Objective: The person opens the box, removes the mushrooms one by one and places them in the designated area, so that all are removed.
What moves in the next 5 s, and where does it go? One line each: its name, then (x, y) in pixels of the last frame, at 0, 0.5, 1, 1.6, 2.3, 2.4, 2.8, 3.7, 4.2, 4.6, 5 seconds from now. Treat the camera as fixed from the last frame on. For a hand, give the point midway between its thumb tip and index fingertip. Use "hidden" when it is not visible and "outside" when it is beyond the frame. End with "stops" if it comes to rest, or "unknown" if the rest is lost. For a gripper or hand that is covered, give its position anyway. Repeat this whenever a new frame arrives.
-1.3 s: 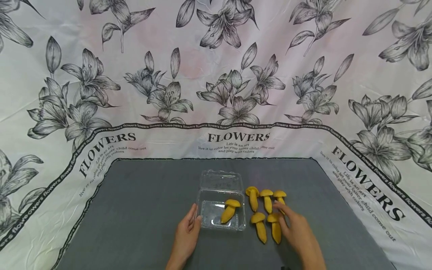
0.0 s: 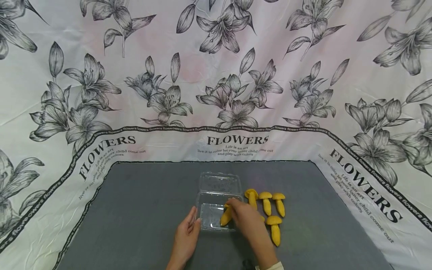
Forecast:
yellow mushroom: (227, 214) (227, 215) (225, 215) (224, 215) (222, 215) (222, 216) (222, 215) (242, 202) (263, 202) (277, 204) (286, 209)
right hand: (231, 206) (229, 207) (227, 206) (227, 208) (226, 206) (225, 205) (226, 206) (245, 194) (268, 194) (282, 197) (290, 201)

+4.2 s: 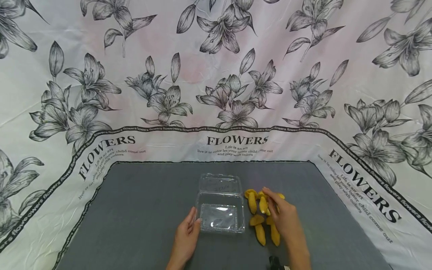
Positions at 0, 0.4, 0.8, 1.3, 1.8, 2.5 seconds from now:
yellow mushroom: (263, 202) (277, 204) (285, 209) (290, 217) (291, 219) hidden
right hand: (268, 194) (282, 197) (290, 201) (293, 209) (295, 213) unknown

